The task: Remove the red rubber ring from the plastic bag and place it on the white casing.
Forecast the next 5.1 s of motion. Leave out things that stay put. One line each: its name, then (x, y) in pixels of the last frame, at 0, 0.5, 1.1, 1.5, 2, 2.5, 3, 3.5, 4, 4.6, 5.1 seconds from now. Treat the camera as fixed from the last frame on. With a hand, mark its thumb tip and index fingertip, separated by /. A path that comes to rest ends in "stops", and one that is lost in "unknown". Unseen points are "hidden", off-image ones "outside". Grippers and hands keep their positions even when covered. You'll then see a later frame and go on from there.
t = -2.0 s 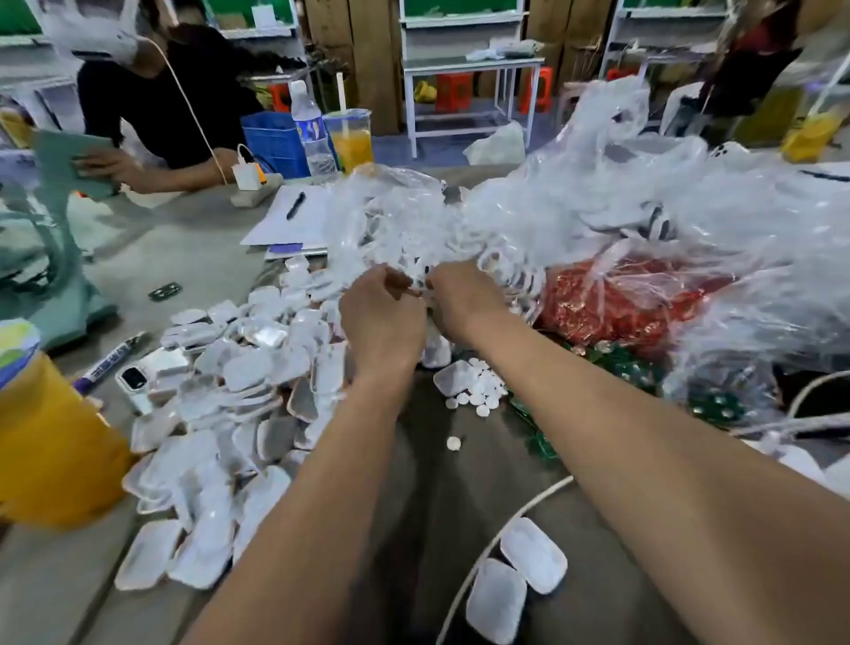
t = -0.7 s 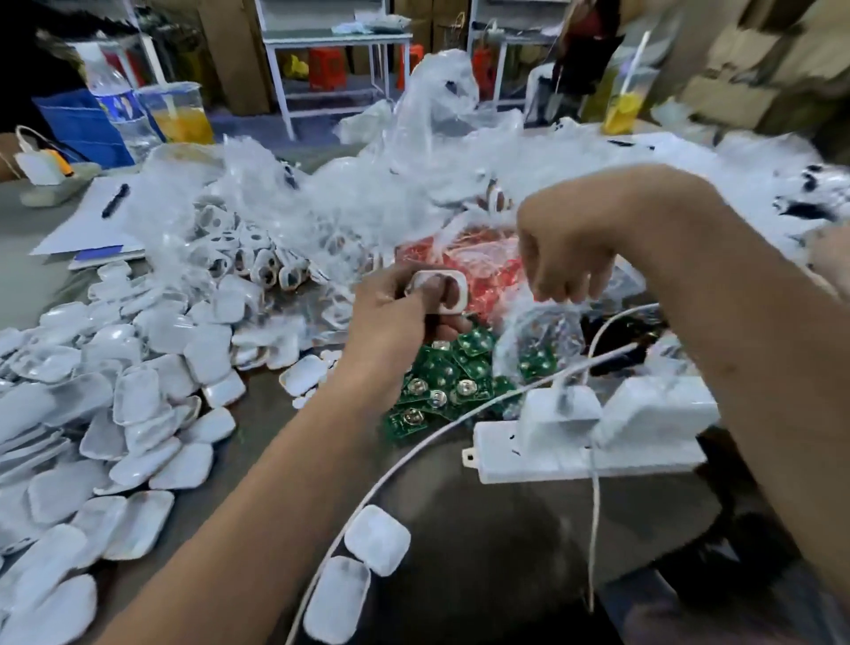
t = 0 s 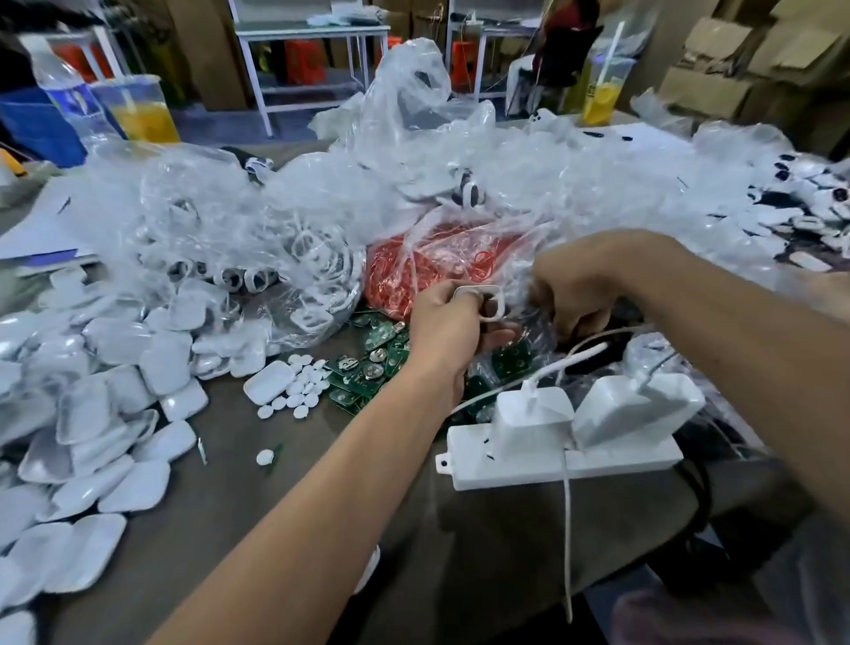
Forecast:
white casing with two holes: (479, 302) (448, 293) (397, 287) (227, 321) (207, 337) (207, 335) (207, 332) (208, 331) (205, 330) (224, 333) (241, 338)
red rubber ring: hidden hidden hidden (247, 280) (240, 320) (255, 316) (260, 314) (257, 312) (260, 308) (272, 308) (270, 311)
left hand: (469, 303)/(487, 295) (439, 296)/(455, 286) (390, 286)/(396, 277) (232, 320)/(232, 319) (230, 313)/(238, 319) (227, 308)/(248, 309) (235, 308)/(249, 308) (253, 329)/(248, 319) (257, 321)/(243, 324) (209, 306)/(259, 307) (207, 303)/(231, 328)
right hand: (565, 334)/(567, 328) (513, 239)/(502, 265) (441, 202)/(463, 218) (262, 270)/(252, 304) (248, 317)/(247, 334) (267, 309)/(258, 322) (274, 305)/(270, 310) (275, 313)/(267, 306) (266, 309)/(265, 303) (279, 307)/(281, 309) (274, 308)/(277, 311)

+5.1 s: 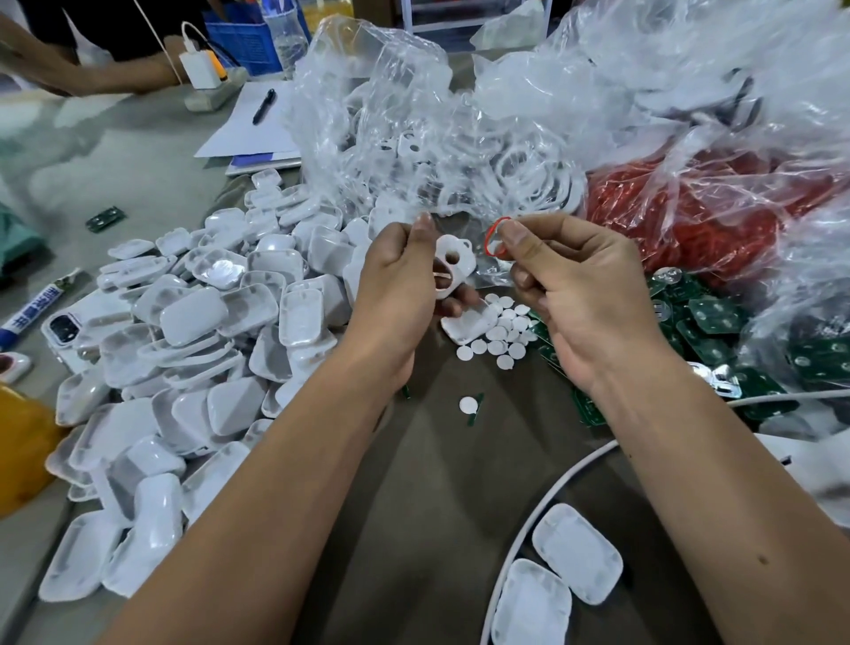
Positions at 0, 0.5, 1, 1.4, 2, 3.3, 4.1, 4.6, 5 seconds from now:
white casing with two holes: (452, 265) (477, 266) (487, 259) (486, 258) (483, 255) (489, 262) (496, 261) (493, 255) (490, 252)
red rubber ring: (497, 237) (487, 267) (492, 254) (491, 255) (490, 251) (481, 250) (488, 254) (489, 248) (489, 242)
left hand: (424, 218)/(443, 251) (458, 261)/(488, 253) (474, 271)/(513, 249) (473, 268)/(517, 250) (492, 266)/(515, 253) (489, 269)/(510, 256) (496, 272)/(483, 260) (484, 264)/(493, 241) (475, 243)/(476, 250)
right hand: (502, 233)/(506, 237) (497, 258)/(490, 251) (514, 240)/(506, 240) (509, 244)/(500, 239) (515, 252)/(500, 250) (490, 238)/(502, 249) (489, 248)/(500, 247) (496, 245)/(500, 252) (486, 249)/(493, 250)

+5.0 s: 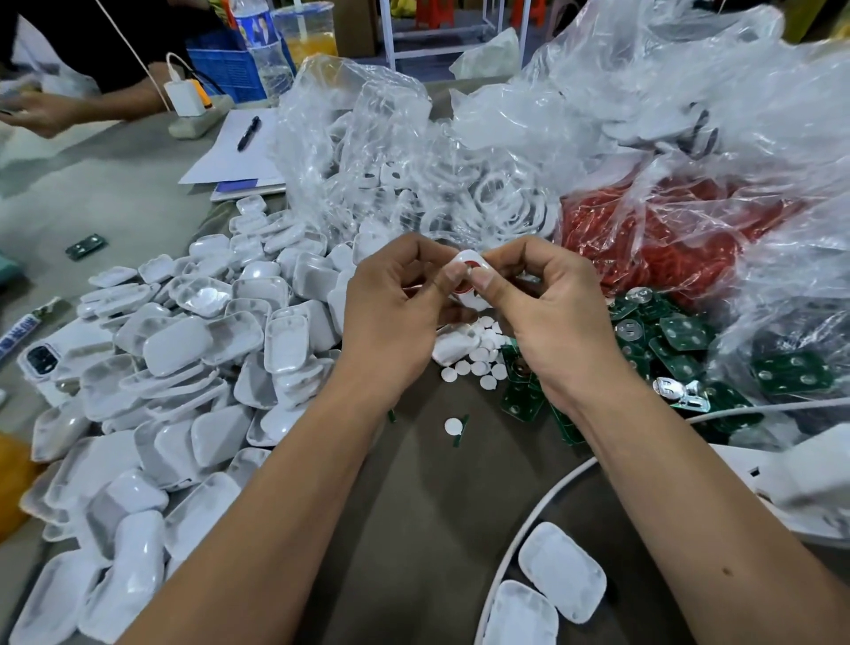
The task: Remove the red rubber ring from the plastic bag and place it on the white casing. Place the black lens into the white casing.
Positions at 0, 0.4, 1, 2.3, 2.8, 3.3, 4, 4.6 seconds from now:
white casing with two holes: (471, 277) (475, 274) (443, 283) (455, 298) (476, 297) (464, 267) (466, 261) (458, 262)
red rubber ring: (470, 267) (454, 275) (433, 285) (440, 304) (453, 291) (467, 277) (465, 272) hidden
black oval lens: hidden hidden hidden (489, 270) (498, 263) (468, 275) (467, 272) hidden
left hand: (456, 268)/(457, 275) (459, 260)/(464, 268) (428, 283)/(433, 272) (443, 281)/(450, 260) (466, 294)/(472, 285) (452, 266)/(453, 275) (455, 263)/(457, 264) (459, 264)/(469, 277)
right hand: (467, 274)/(474, 275) (462, 278)/(476, 279) (496, 299)/(491, 274) (497, 277)/(486, 259) (506, 270)/(505, 254) (487, 288)/(474, 267) (479, 275)/(487, 251) (461, 283)/(469, 260)

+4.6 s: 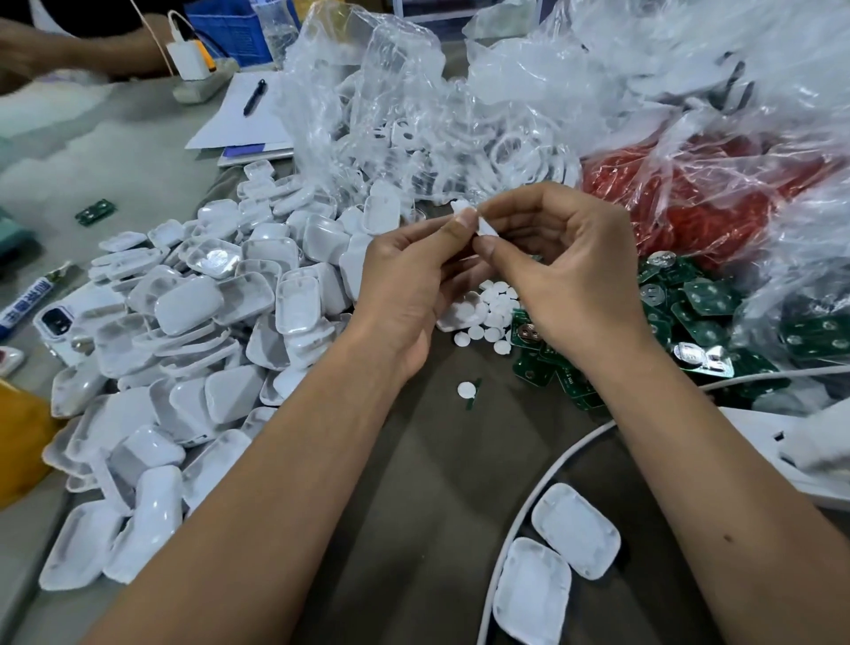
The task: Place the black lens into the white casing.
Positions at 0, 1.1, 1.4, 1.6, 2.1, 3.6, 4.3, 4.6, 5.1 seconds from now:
white casing with two holes: (473, 221) (430, 201) (440, 222) (435, 220) (440, 232) (493, 246) stops
black oval lens: hidden (430, 204) (439, 236) (439, 235) (441, 245) (485, 258) stops
small white round button: (466, 390) hidden hidden hidden hidden (499, 239) hidden hidden hidden
left hand: (474, 224)/(484, 237) (412, 185)/(431, 199) (423, 222)/(453, 218) (439, 243)/(450, 224) (444, 252)/(444, 210) (484, 267)/(491, 226) (490, 263)/(488, 221) (487, 263)/(488, 221) (486, 269)/(498, 226)
right hand: (476, 243)/(485, 219) (448, 403)/(449, 379) (457, 396)/(471, 375) (460, 390)/(482, 380) (488, 254)/(498, 261) (509, 221)/(508, 213) (501, 224)/(505, 216) (502, 226)/(503, 218) (502, 236)/(528, 218)

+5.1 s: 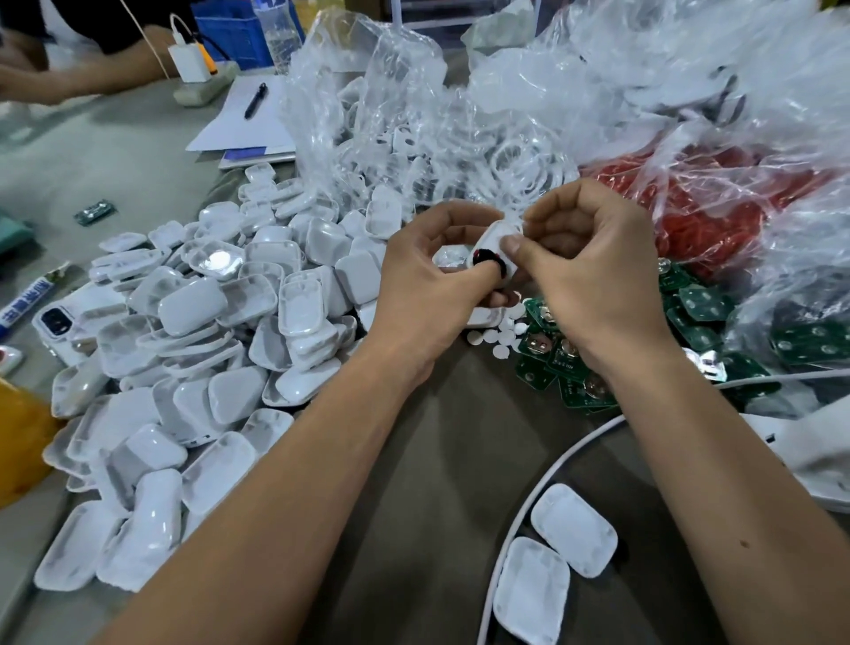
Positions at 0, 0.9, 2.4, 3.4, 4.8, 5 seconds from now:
white casing with two holes: (497, 250) (495, 274) (477, 378) (475, 380) (494, 387) (494, 387)
black oval lens: (489, 262) (486, 281) (470, 385) (468, 385) (480, 389) (480, 389)
left hand: (487, 275)/(499, 233) (480, 290)/(497, 261) (464, 276)/(466, 278) (448, 323)/(471, 315) (493, 338)/(482, 339) (511, 265)/(507, 275)
right hand: (503, 242)/(529, 226) (503, 270)/(505, 260) (472, 364)/(500, 348) (465, 389)/(478, 356) (501, 285)/(532, 286) (523, 227)/(547, 241)

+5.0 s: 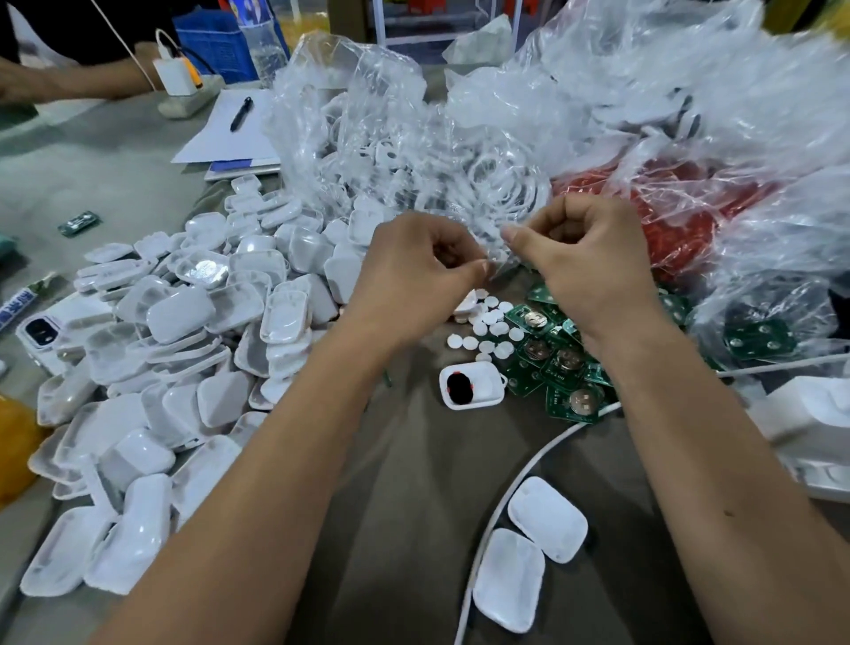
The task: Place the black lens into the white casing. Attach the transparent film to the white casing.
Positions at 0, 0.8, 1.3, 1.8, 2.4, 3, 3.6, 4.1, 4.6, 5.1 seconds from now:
white casing with two holes: (471, 386) (471, 386) (471, 386) (471, 386) (471, 386) (482, 379) (462, 291) (474, 279) (480, 267) (479, 233)
red rubber ring: hidden hidden hidden hidden hidden hidden hidden hidden (478, 277) (479, 244)
black oval lens: (460, 388) (460, 388) (460, 388) (460, 388) (460, 388) (466, 379) hidden hidden (478, 278) (479, 246)
small white round button: (483, 383) (483, 383) (483, 383) (483, 383) (483, 383) hidden hidden hidden hidden (478, 222)
transparent film: hidden hidden (499, 100) (477, 283) (482, 290) (515, 250) (494, 287) (507, 262) (519, 237) (532, 211)
left hand: (487, 267)/(483, 276) (512, 145)/(530, 131) (485, 108)/(482, 111) (462, 282)/(458, 279) (465, 273)/(462, 291) (491, 430)/(500, 365) (481, 311)/(476, 280) (499, 297)/(489, 268) (464, 241)/(487, 251) (466, 226)/(488, 214)
right hand: (498, 231)/(520, 244) (555, 165)/(562, 155) (509, 109)/(506, 97) (485, 271)/(480, 287) (497, 265)/(501, 262) (534, 258)/(526, 238) (496, 268)/(494, 284) (487, 267)/(496, 304) (499, 248)/(506, 282) (537, 204)/(539, 206)

